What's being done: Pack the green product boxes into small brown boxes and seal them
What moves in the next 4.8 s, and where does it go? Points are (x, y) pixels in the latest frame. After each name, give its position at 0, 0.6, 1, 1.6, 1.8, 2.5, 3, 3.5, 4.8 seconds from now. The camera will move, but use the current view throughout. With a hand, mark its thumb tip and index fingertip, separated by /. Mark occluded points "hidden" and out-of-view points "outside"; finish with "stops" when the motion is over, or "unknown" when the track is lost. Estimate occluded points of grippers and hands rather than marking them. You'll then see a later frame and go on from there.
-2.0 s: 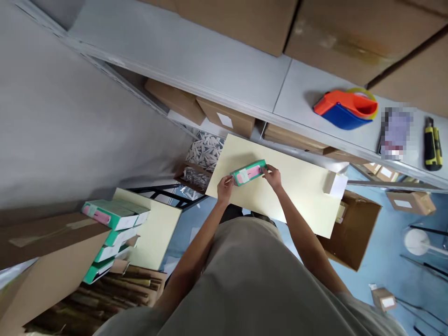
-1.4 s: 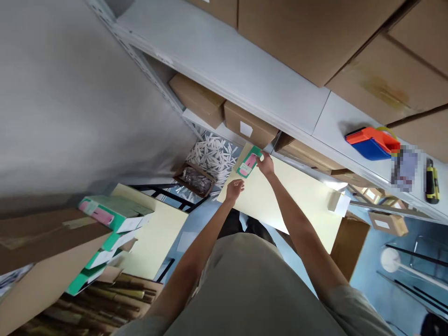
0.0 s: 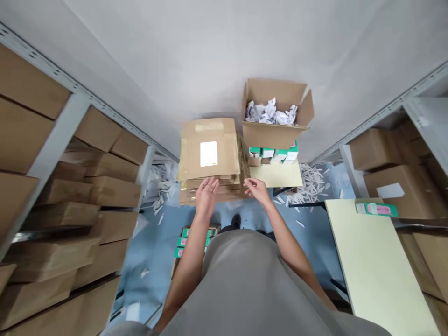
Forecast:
small brown cardboard box: (209, 149) (203, 148) (285, 132) (405, 249) (421, 271) (417, 276) (431, 285) (438, 283) (422, 274)
left hand: (214, 183)/(210, 177) (194, 172)/(195, 170) (249, 168)/(248, 158) (384, 227)/(371, 216) (403, 241)/(391, 227) (413, 242)/(405, 240) (427, 255)/(412, 244) (412, 251)/(412, 247) (416, 250)/(401, 247)
right hand: (243, 179)/(245, 184) (213, 173)/(221, 181) (310, 211)/(314, 208) (446, 317)/(444, 314) (434, 319)/(427, 323) (446, 323)/(429, 309) outside outside (433, 308)/(408, 291)

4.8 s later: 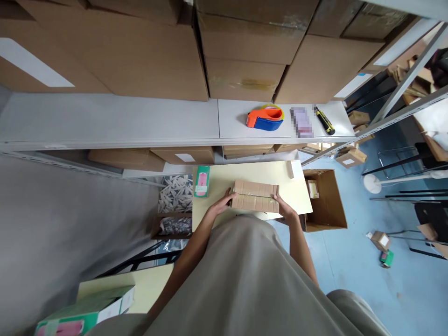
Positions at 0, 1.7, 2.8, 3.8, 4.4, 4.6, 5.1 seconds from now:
small brown cardboard box: (255, 197) (247, 186) (250, 181) stops
orange and blue tape dispenser: (265, 118) (265, 118) (263, 117) (252, 192) (252, 201) (252, 200) (251, 195)
right hand: (275, 195)/(267, 193) (265, 176)/(262, 179) (261, 128)/(264, 116) (252, 199)/(251, 195) (255, 209)/(254, 202) (255, 208)/(253, 200) (250, 199)/(259, 199)

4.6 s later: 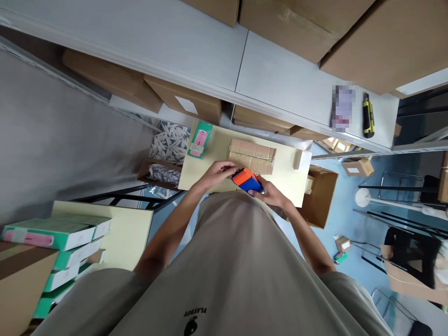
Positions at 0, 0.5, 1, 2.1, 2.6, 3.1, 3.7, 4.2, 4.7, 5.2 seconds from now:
small brown cardboard box: (252, 157) (252, 157) (252, 157) (248, 162) (252, 161) (251, 162) (264, 168) (264, 168) (250, 163) (251, 163)
orange and blue tape dispenser: (249, 181) (250, 177) (265, 159) (262, 157) (307, 169) (292, 171) (303, 139) (295, 82) (301, 83) (301, 83)
left hand: (240, 169)/(239, 170) (234, 161)/(233, 165) (220, 144)/(219, 149) (239, 150)/(239, 140) (241, 150)/(238, 139) (241, 150)/(237, 139) (294, 161)/(310, 139) (282, 124)/(292, 91) (240, 158)/(224, 148) (229, 154)/(228, 159)
right hand: (248, 191)/(249, 181) (247, 180)/(256, 182) (258, 161)/(268, 164) (254, 162)/(262, 162) (300, 173)/(307, 175) (277, 171)/(279, 168) (300, 147)/(301, 146) (296, 90)/(298, 74) (256, 162)/(267, 161) (269, 165)/(264, 164)

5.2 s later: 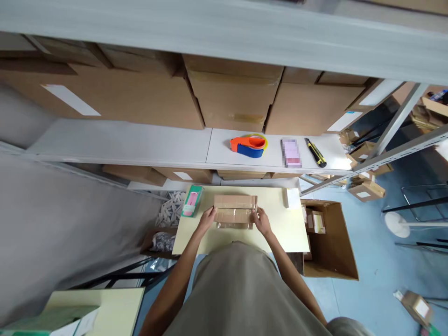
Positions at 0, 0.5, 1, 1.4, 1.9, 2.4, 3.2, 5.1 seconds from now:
small brown cardboard box: (234, 211) (241, 216) (239, 207) (239, 218) (240, 216) (237, 217) (210, 260) outside
left hand: (217, 206)/(218, 212) (219, 226)/(222, 222) (215, 208)/(213, 202) (212, 217)/(218, 216) (228, 234)/(229, 215) (228, 236)/(222, 212) (184, 293)/(180, 289) outside
right hand: (254, 208)/(252, 208) (265, 227)/(260, 225) (266, 209)/(260, 208) (266, 218)/(261, 222) (243, 221)/(254, 203) (254, 218)/(260, 204) (234, 232)/(236, 231) outside

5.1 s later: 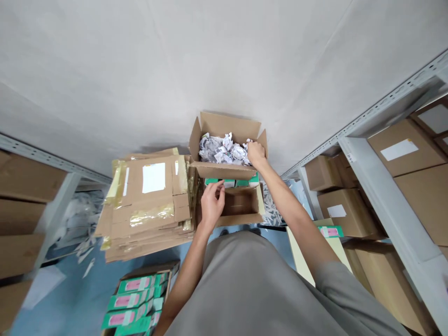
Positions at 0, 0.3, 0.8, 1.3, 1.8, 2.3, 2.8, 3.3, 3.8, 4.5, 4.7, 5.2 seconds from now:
green product box: (330, 231) (330, 231) (330, 231) (330, 231) (330, 231) (330, 231) (330, 231) (330, 231) (330, 231) (330, 231) (331, 227) (377, 262)
small brown cardboard box: (237, 203) (236, 204) (234, 205) (234, 207) (236, 205) (236, 206) (251, 210) (307, 252) (363, 305) (362, 302) (359, 301) (369, 305)
crumpled paper wad: (248, 145) (258, 152) (245, 201) (351, 307) stops
crumpled paper wad: hidden hidden hidden (228, 142) (247, 148) (324, 271) stops
left hand: (222, 188)/(225, 182) (220, 204)/(221, 197) (217, 210)/(219, 203) (221, 210)/(221, 201) (222, 211)/(220, 201) (218, 212)/(218, 202) (229, 210)/(229, 201) (286, 231)/(289, 224) (334, 271)/(336, 264) (334, 242)/(331, 227) (324, 235)/(322, 224) (360, 265)/(361, 249)
right hand: (250, 149)/(247, 148) (257, 157)/(255, 152) (251, 197)/(248, 194) (226, 148)/(227, 138) (238, 155)/(238, 145) (250, 201)/(253, 194) (274, 216)/(273, 217) (318, 272)/(315, 272) (374, 335)/(366, 333) outside/(367, 335) outside outside

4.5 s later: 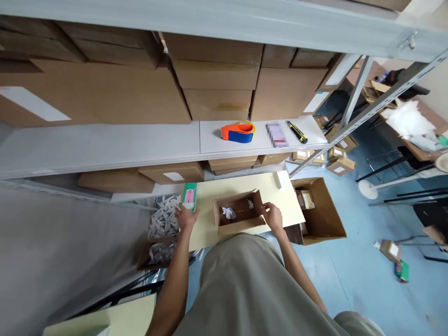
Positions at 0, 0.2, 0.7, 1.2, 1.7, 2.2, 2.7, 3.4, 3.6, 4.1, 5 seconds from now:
green product box: (189, 197) (189, 197) (208, 186) (243, 206) (242, 209) (240, 209) (240, 209) hidden hidden hidden hidden
small brown cardboard box: (239, 212) (238, 215) (240, 206) (244, 208) (244, 206) (241, 205) (241, 206) (239, 204) (239, 204) (234, 198) (234, 198)
orange and blue tape dispenser: (238, 133) (238, 133) (238, 133) (238, 133) (238, 133) (238, 133) (238, 133) (238, 133) (238, 133) (238, 133) (244, 195)
left hand: (199, 207)/(185, 202) (196, 208)/(185, 206) (209, 207)/(199, 195) (226, 218)/(231, 203) (229, 214)/(231, 199) (224, 216)/(213, 203) (232, 218)/(222, 207) (228, 217)/(225, 208) (221, 213)/(221, 207) (222, 185)/(223, 181) (242, 209)/(240, 207)
right hand: (263, 207)/(261, 207) (264, 208)/(261, 208) (266, 200)/(264, 201) (268, 202)/(267, 203) (266, 201)/(265, 203) (249, 184)/(251, 180) (251, 190)/(254, 192) (254, 214)/(253, 201) (257, 203)/(255, 201) (249, 166)/(247, 160) (241, 200)/(243, 203)

